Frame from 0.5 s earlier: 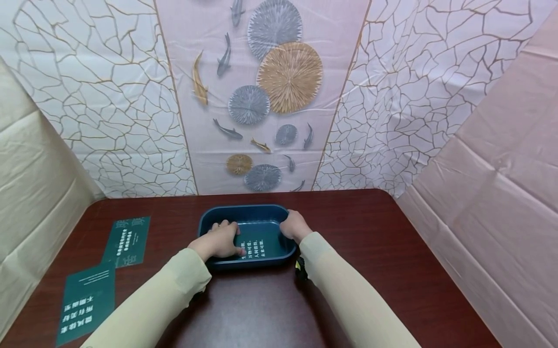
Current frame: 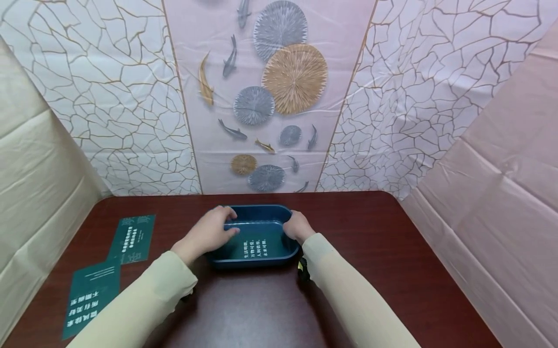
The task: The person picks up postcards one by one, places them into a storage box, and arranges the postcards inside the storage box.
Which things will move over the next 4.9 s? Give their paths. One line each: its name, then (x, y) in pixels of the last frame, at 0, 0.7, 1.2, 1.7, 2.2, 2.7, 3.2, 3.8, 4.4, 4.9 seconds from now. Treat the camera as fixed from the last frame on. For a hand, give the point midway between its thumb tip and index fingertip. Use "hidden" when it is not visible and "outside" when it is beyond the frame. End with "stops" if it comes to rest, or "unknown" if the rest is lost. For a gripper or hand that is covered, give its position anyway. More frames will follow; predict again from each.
green postcard with two text lines and corner characters: (133, 240) (133, 240) (137, 238) (137, 237) (140, 236) (140, 236) (144, 235) (168, 234) (174, 235) (174, 220)
left hand: (243, 222) (169, 216) (141, 234) (138, 236) (141, 235) (140, 236) (144, 235) (167, 233) (168, 231) (169, 211)

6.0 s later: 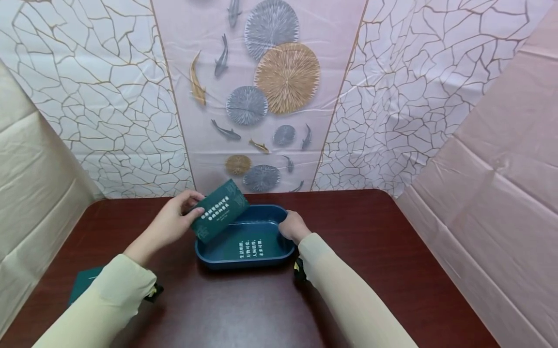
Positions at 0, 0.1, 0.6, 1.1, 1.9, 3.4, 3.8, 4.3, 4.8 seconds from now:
green postcard with two text lines and corner characters: (217, 211) (224, 216) (238, 229) (245, 235) (250, 239) (251, 244) stops
left hand: (210, 203) (217, 208) (236, 219) (243, 225) (245, 231) (249, 239) (252, 239) (253, 239) (241, 223)

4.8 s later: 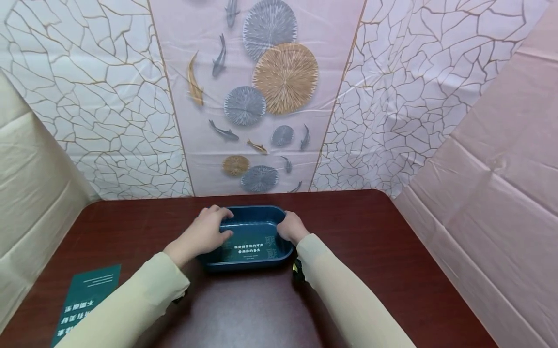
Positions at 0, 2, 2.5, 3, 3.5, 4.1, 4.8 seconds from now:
green postcard with large white characters and fine print: (88, 303) (85, 304) (85, 304) (87, 303) (93, 298) (100, 290) (120, 280)
left hand: (239, 224) (102, 286) (105, 288) (105, 286) (103, 280) (112, 275) (135, 252)

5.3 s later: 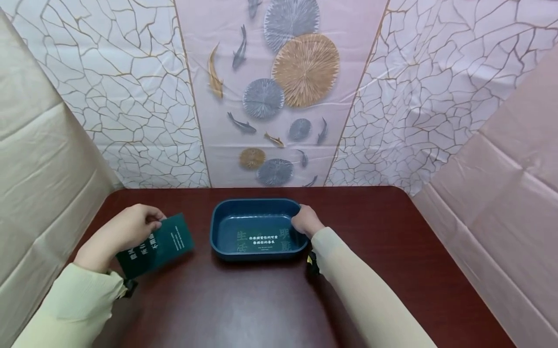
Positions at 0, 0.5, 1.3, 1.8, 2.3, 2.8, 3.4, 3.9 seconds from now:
green postcard with large white characters and fine print: (154, 246) (188, 207) (242, 210) (251, 225) (251, 221) (255, 225) (265, 235) (267, 237)
left hand: (171, 221) (194, 187) (248, 194) (253, 208) (252, 205) (256, 210) (263, 223) (266, 228)

